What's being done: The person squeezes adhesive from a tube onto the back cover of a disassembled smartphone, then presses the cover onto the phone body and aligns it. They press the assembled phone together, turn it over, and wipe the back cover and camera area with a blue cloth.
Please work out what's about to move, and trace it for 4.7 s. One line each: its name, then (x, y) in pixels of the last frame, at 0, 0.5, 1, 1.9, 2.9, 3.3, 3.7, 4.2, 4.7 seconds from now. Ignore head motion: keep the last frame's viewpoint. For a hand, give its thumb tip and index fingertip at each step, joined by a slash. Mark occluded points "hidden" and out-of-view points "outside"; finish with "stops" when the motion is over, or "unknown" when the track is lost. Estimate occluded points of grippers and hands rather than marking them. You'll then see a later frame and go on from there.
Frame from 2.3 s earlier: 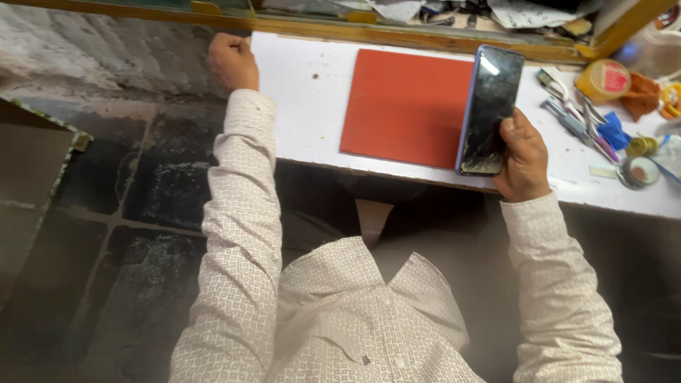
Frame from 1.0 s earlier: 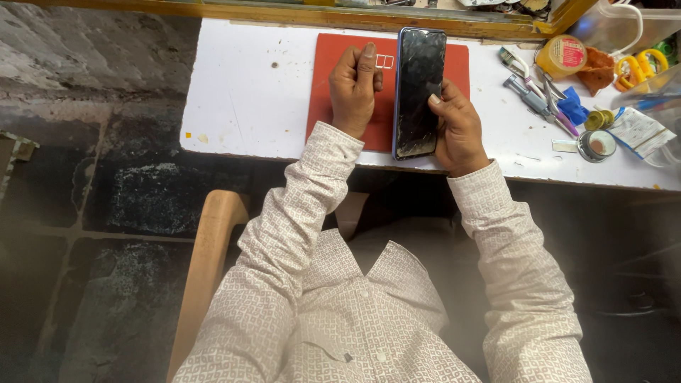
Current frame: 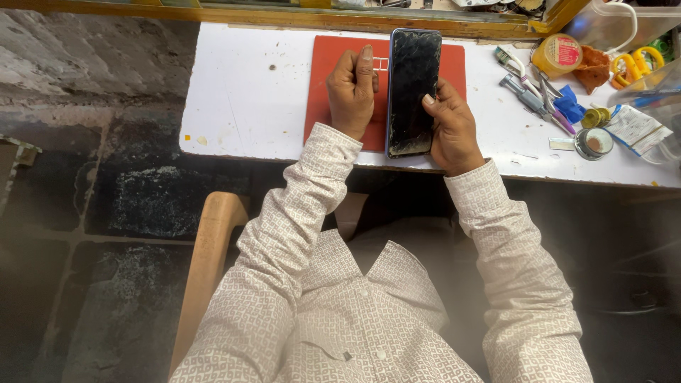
blue smartphone: (413, 93) (410, 94) (411, 94) (410, 93) (416, 124) stops
SIM card tray: (380, 64) (378, 65) (381, 66) (380, 65) (399, 91) (401, 93) (401, 92) (402, 95) (400, 89)
left hand: (369, 53)/(367, 78) (367, 54)/(366, 79) (373, 56)/(368, 81) (371, 54)/(367, 81) (396, 74)/(383, 99) (399, 78)/(386, 103) (397, 75)/(386, 99) (402, 81)/(388, 103) (385, 70)/(389, 94)

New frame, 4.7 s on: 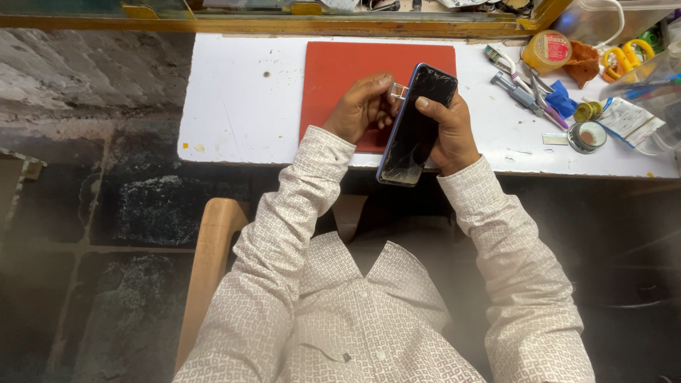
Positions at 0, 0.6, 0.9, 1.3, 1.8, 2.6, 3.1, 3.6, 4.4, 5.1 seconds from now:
blue smartphone: (416, 126) (422, 122) (433, 106) (388, 99) (392, 111) stops
SIM card tray: (398, 91) (417, 85) (434, 65) hidden hidden hidden hidden hidden hidden hidden
left hand: (383, 73)/(387, 97) (404, 106)/(406, 114) (418, 140)/(418, 113) (362, 105)/(365, 91) (369, 120)/(370, 105) stops
right hand: (419, 101)/(420, 83) (442, 91)/(432, 80) (470, 84)/(462, 69) (413, 104)/(431, 83) (445, 104)/(437, 90) (425, 104)/(428, 97) (420, 103)/(428, 98) (424, 108)/(432, 98) (421, 103)/(431, 99) (429, 100)/(423, 100)

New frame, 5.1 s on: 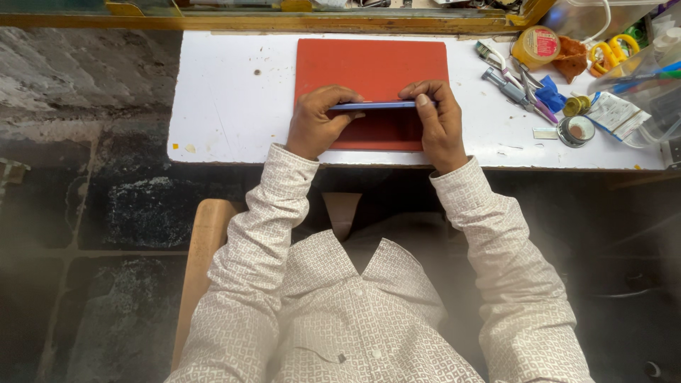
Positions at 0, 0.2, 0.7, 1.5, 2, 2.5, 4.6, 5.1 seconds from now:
blue smartphone: (381, 106) (378, 106) (370, 105) (368, 103) stops
blue cloth: (550, 95) (550, 95) (550, 95) (561, 81) (631, 56) (534, 83) hidden hidden
left hand: (361, 115)/(360, 101) (360, 116)/(358, 101) (350, 113)/(348, 98) (348, 110)/(344, 97) stops
right hand: (420, 95)/(415, 96) (428, 93)/(411, 91) (452, 73)/(455, 70) (576, 70)/(581, 69) (642, 53)/(643, 49) (607, 49)/(594, 51) unknown

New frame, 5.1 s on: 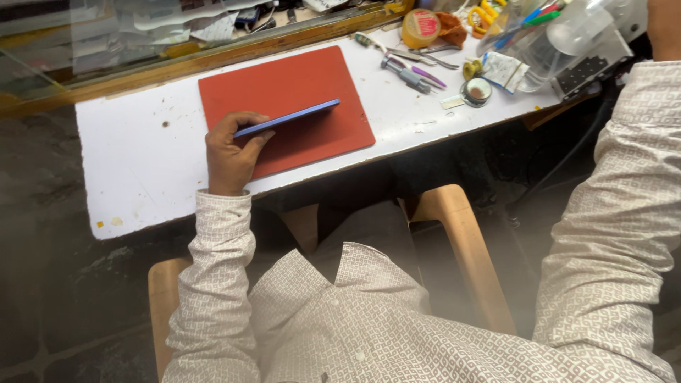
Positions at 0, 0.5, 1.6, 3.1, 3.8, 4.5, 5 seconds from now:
blue smartphone: (287, 119) (290, 119) (301, 112) (307, 109) (303, 107) (294, 110) (293, 110)
blue cloth: hidden hidden (370, 93) (267, 133) (256, 137) (293, 117) (330, 98)
left hand: (270, 131)/(261, 121) (272, 131)/(263, 121) (288, 127)/(277, 118) (279, 123)/(274, 119) (271, 117)/(267, 121) (275, 128)/(268, 122) (285, 130)/(268, 114)

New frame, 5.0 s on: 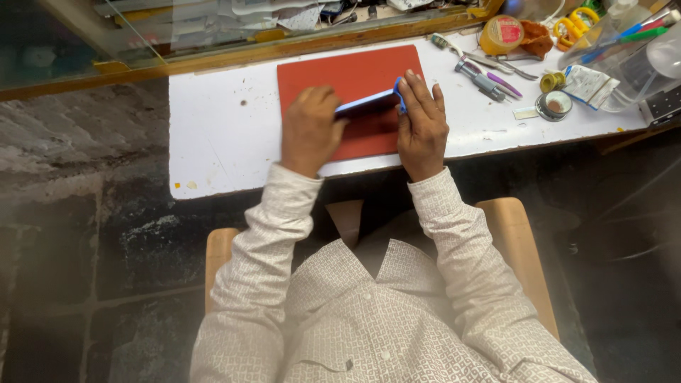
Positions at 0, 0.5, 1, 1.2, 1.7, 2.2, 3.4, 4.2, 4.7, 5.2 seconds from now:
blue smartphone: (362, 104) (387, 105) (393, 106) (393, 106) (386, 115) (388, 111) (387, 108) (384, 115) (386, 114) (383, 118)
blue cloth: (400, 96) (411, 103) (383, 119) (381, 120) (409, 103) (410, 101) (413, 100) (435, 100) (374, 117) (419, 107)
left hand: (350, 123)/(338, 105) (394, 114)/(396, 97) (397, 121)/(396, 89) (390, 121)/(393, 89) (391, 124)/(391, 95) (392, 120)/(392, 92) (389, 120)/(388, 94) (373, 121)/(370, 102) (361, 131)/(360, 110) (367, 135)/(366, 115)
right hand: (403, 104)/(401, 81) (415, 112)/(414, 86) (386, 131)/(386, 103) (383, 128)/(381, 99) (404, 111)/(404, 82) (406, 111)/(407, 81) (415, 106)/(412, 82) (449, 101)/(432, 80) (378, 133)/(374, 99) (421, 113)/(416, 83)

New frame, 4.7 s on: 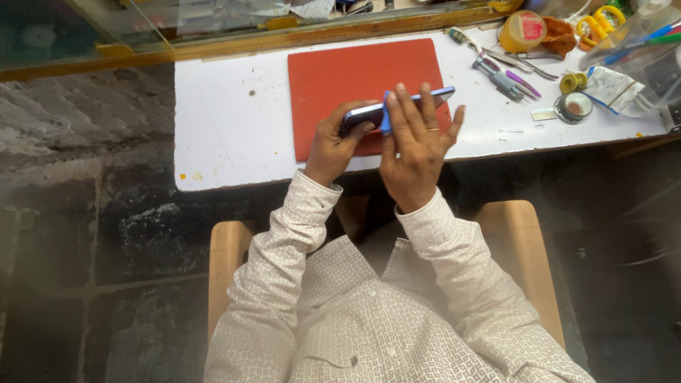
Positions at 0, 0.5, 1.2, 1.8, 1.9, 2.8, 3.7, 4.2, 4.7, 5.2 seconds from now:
blue smartphone: (398, 110) (394, 115) (396, 112) (396, 111) (397, 110) (389, 116) (376, 117) stops
blue cloth: (386, 113) (432, 104) (418, 107) (418, 104) (368, 121) (440, 121) (413, 134) (363, 131) stops
left hand: (371, 126)/(371, 105) (377, 131)/(377, 110) (374, 129)/(373, 108) (369, 129)/(368, 109) (364, 126)/(364, 108) (357, 127)/(350, 89) (339, 108)/(339, 93) (346, 152)/(327, 108) stops
right hand: (389, 129)/(387, 94) (434, 110)/(431, 79) (424, 126)/(422, 85) (422, 123)/(422, 83) (381, 135)/(377, 100) (449, 125)/(441, 102) (417, 148)/(416, 120) (372, 139)/(366, 123) (372, 148)/(359, 133) (369, 149)/(357, 133)

